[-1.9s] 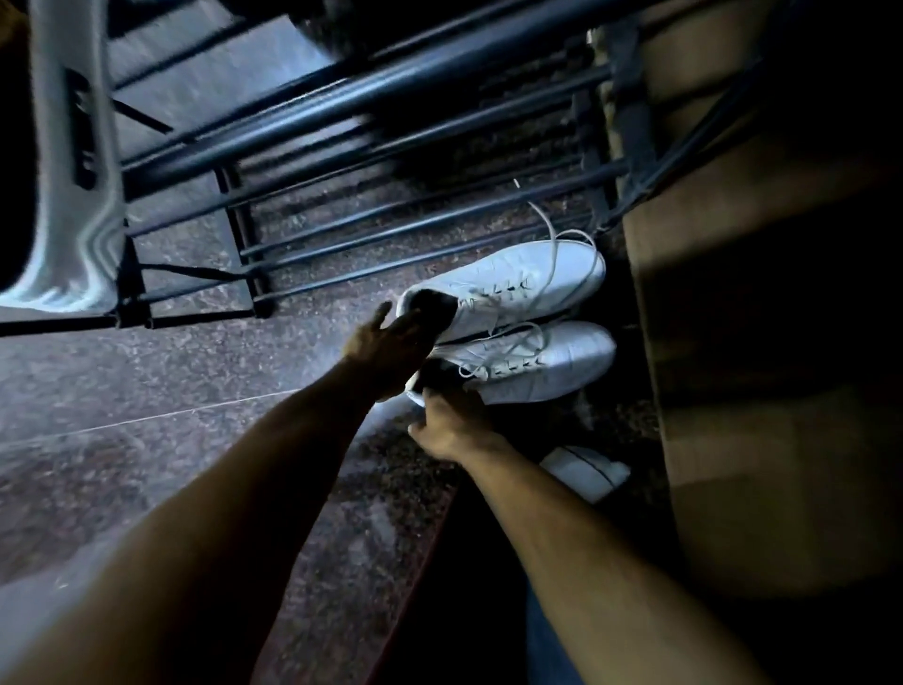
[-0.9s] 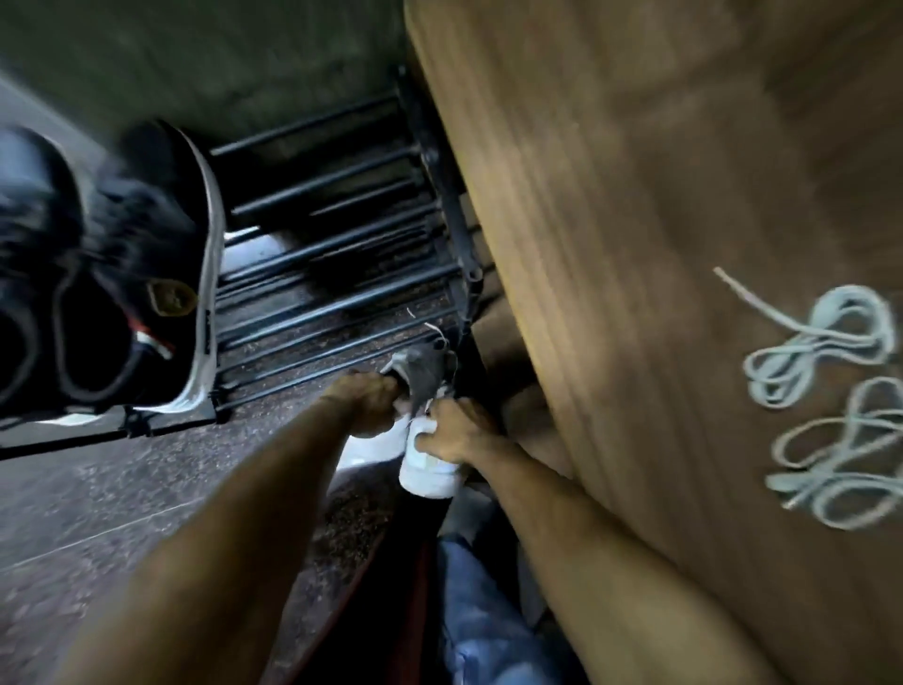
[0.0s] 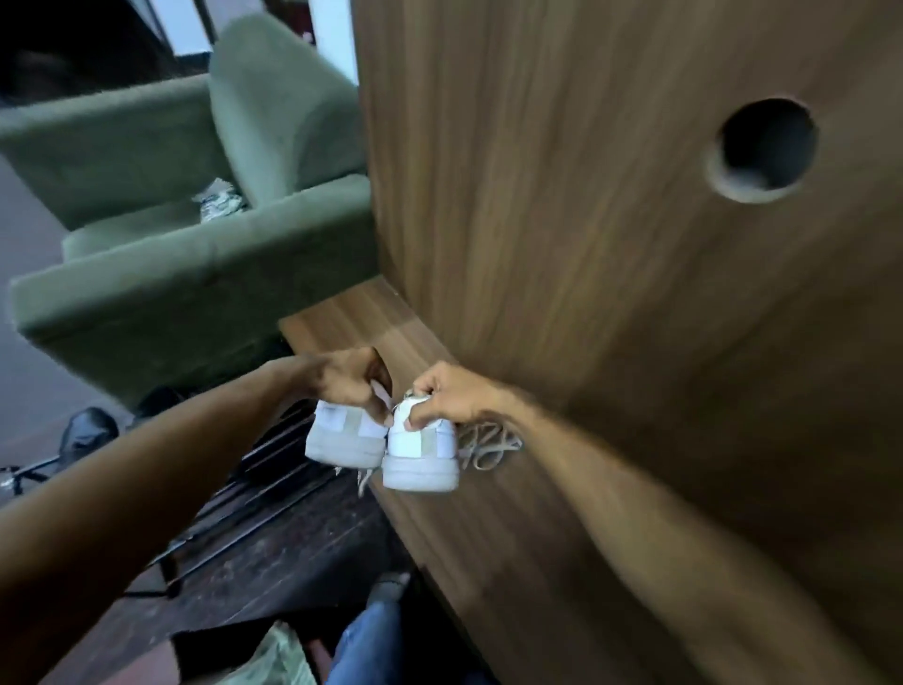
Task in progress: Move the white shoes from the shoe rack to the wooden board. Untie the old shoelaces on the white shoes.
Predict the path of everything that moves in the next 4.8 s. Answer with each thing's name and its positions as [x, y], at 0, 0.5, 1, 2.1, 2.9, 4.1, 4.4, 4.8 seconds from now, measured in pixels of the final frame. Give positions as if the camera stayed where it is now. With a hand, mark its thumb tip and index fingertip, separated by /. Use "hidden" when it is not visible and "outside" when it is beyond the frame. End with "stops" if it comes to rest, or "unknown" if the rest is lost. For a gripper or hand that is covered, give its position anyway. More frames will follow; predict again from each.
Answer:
white sneaker: [348, 431] [567, 572] [569, 593] [536, 610] [515, 623] [523, 600] stops
white sneaker: [420, 449] [665, 651] [626, 673] outside outside outside stops
old white shoelace: hidden hidden [592, 564] [538, 608] stops
old white shoelace: hidden hidden [662, 644] outside outside outside outside outside
left hand: [391, 425]/[390, 414] [612, 591]/[615, 578] [544, 675]/[551, 655] outside/[517, 671] [514, 661]/[521, 652] [533, 647]/[557, 599] stops
right hand: [407, 431]/[432, 413] [651, 600]/[694, 601] outside outside outside [590, 613]/[606, 593] [591, 635]/[608, 628] [576, 610]/[583, 601]

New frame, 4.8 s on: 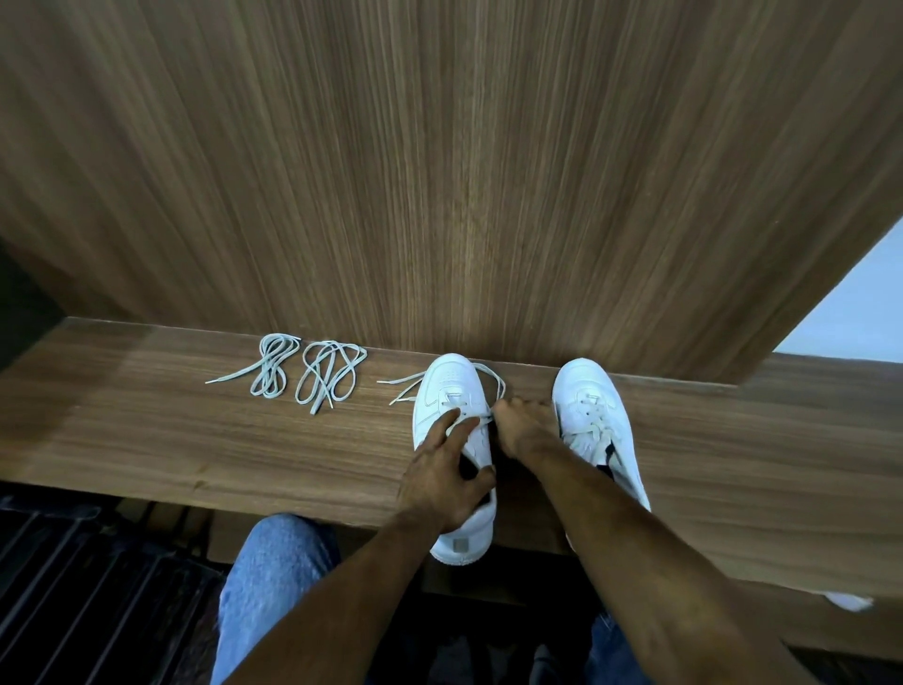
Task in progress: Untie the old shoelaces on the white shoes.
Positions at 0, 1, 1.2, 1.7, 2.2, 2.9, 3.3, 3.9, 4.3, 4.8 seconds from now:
white sneaker: [454, 445] [456, 450] [456, 450] [458, 458] [459, 468] [460, 472] [459, 471] [462, 472] [462, 474] [465, 480]
white sneaker: [598, 438] [598, 438] [597, 455] [639, 464] stops
old white shoelace: [456, 400] [456, 400] [456, 400] [456, 400] [463, 442] [440, 358] [447, 417] [457, 438] [456, 437] [464, 440]
old white shoelace: [586, 428] [593, 408] [628, 404] stops
left hand: [491, 470]/[478, 416] [489, 466]/[478, 417] [488, 466]/[477, 417] [471, 462]/[454, 402] [445, 457]/[458, 446] [423, 245]/[412, 267] [432, 364]/[412, 370] [443, 451]/[463, 427] [423, 430]/[432, 434] [445, 413]/[444, 418]
right hand: [503, 421]/[503, 414] [586, 378]/[614, 346] [554, 489]/[553, 455] [534, 462]/[537, 435] [489, 465]/[483, 460] [484, 469]/[492, 469] [489, 468]/[498, 465] [488, 451]/[489, 462] [487, 454]/[497, 477] [487, 456]/[510, 490]

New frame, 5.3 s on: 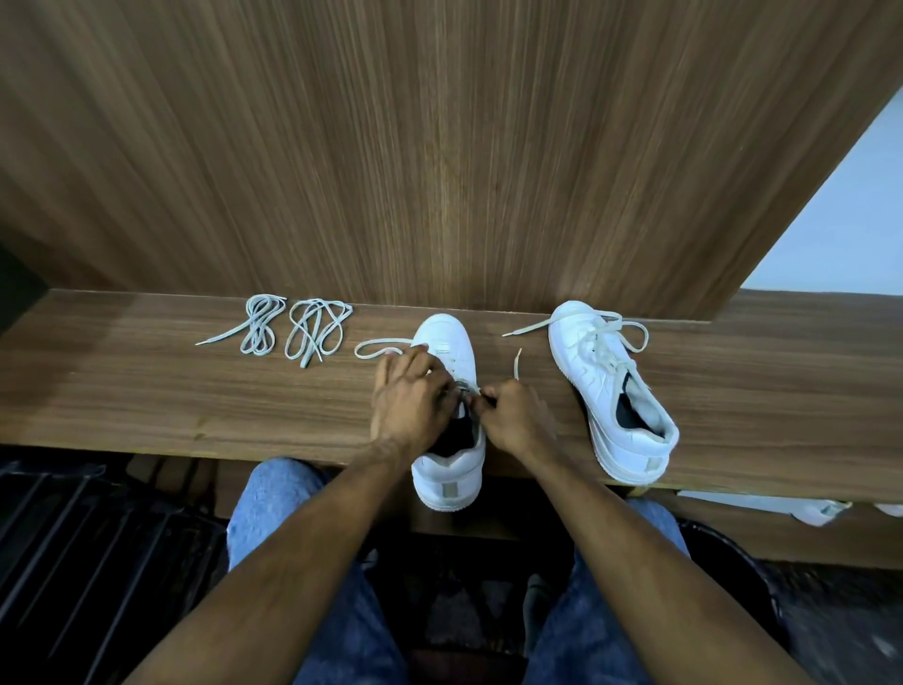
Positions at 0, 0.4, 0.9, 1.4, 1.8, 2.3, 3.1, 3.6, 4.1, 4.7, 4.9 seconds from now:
old white shoelace: [444, 379] [410, 347] [445, 374] [447, 379] [424, 362] [424, 382] [430, 376] [430, 382] [453, 381] [471, 360] [463, 370]
left hand: [454, 392]/[444, 389] [324, 271]/[326, 280] [447, 369]/[443, 377] [455, 397]/[448, 395] [417, 351]/[402, 348] [432, 395]/[422, 408] stops
right hand: [473, 396]/[484, 418] [469, 394]/[484, 419] [470, 394]/[476, 412] [471, 395]/[487, 418] [472, 395]/[481, 417] [463, 404]/[446, 380] [444, 377]/[442, 380] [440, 399]/[444, 387] [495, 344]/[504, 313] [533, 299]/[527, 309] [486, 360]/[495, 341]

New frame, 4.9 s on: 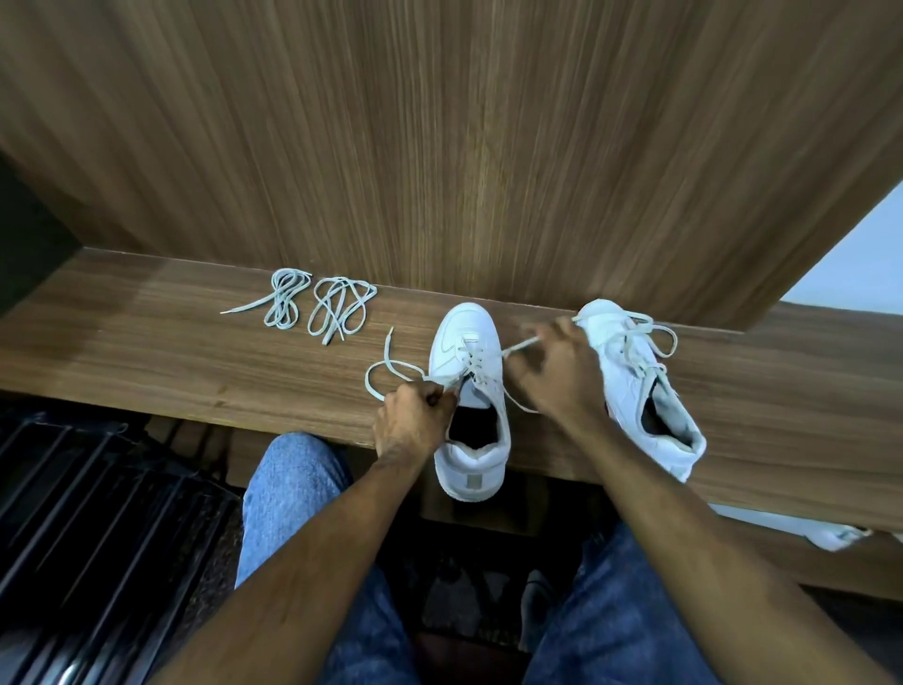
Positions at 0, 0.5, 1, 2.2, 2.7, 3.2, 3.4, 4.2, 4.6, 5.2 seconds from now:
old white shoelace: [487, 360] [471, 365] [476, 361] [477, 363] [472, 368] [440, 339] [451, 349] [450, 366] [460, 370] [472, 358]
left hand: [455, 386]/[446, 399] [446, 388]/[442, 385] [461, 345]/[458, 350] [475, 359]/[465, 356] [474, 369]/[469, 350] [391, 260]/[394, 265] [440, 311]/[421, 306] [456, 378]/[454, 391] stops
right hand: [513, 353]/[522, 334] [502, 375]/[498, 383] [499, 373]/[498, 380] [502, 375]/[502, 387] [500, 375]/[500, 383] [504, 374]/[502, 378] [501, 374]/[501, 378] [477, 359]/[476, 354] [466, 377]/[470, 361] [490, 363]/[492, 337]

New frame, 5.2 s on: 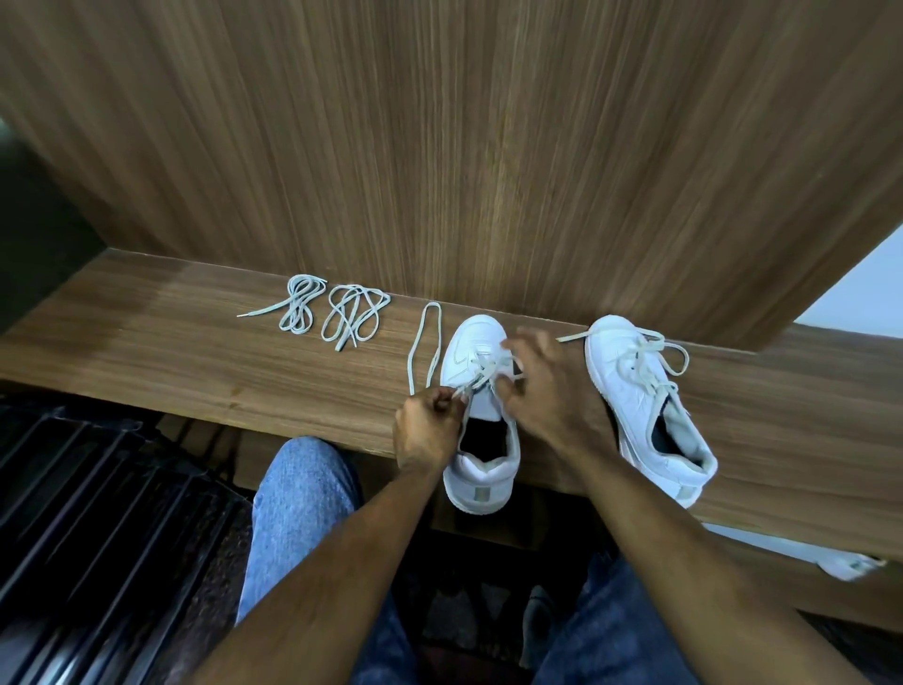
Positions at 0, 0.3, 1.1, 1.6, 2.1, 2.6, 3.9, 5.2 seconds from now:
left hand: [464, 391]/[461, 397] [461, 393]/[459, 396] [462, 393]/[460, 397] [462, 394]/[460, 397] [456, 399]/[457, 402] [475, 380]/[487, 360] [458, 355]/[441, 334] [450, 310]/[466, 309]
right hand: [501, 375]/[504, 350] [480, 384]/[481, 382] [484, 375]/[478, 376] [524, 357]/[542, 336] [515, 394]/[515, 407] [515, 392]/[515, 398] stops

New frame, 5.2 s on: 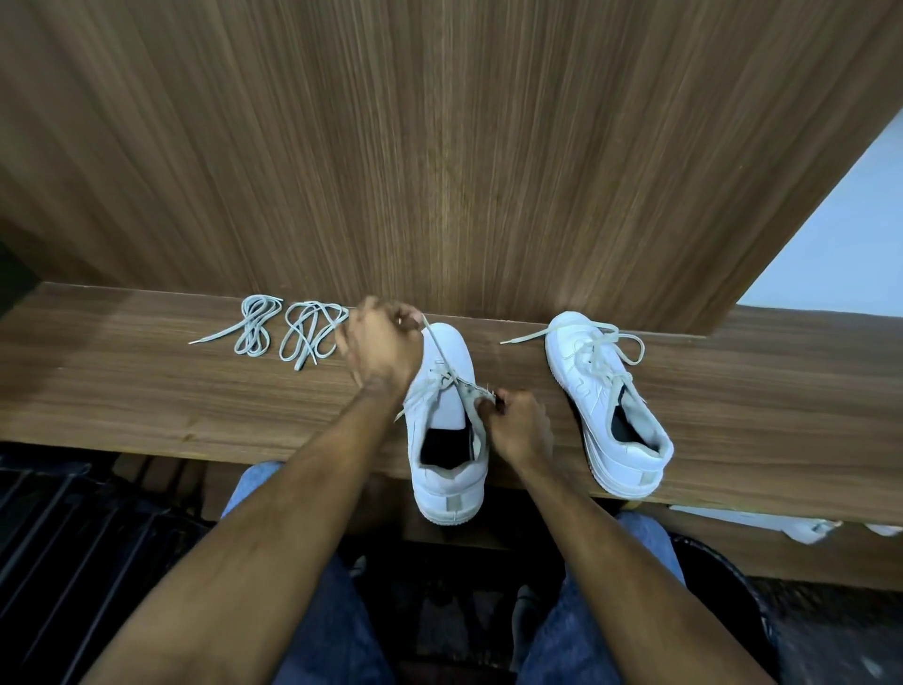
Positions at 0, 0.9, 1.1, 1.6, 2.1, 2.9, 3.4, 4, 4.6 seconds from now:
old white shoelace: [439, 360] [439, 372] [425, 369] [416, 378] [410, 383] [437, 378] [419, 387] [429, 390] [443, 378]
left hand: [403, 320]/[420, 317] [432, 368]/[438, 370] [410, 345]/[393, 344] [433, 395]/[413, 405] [432, 393]/[413, 418] [428, 399]/[413, 417] stops
right hand: [481, 396]/[481, 404] [481, 396]/[485, 408] [481, 397]/[485, 410] [488, 414]/[490, 414] [449, 382]/[451, 380] [485, 341]/[475, 342] [444, 394]/[445, 383] [446, 400]/[446, 373] [475, 351]/[486, 312]

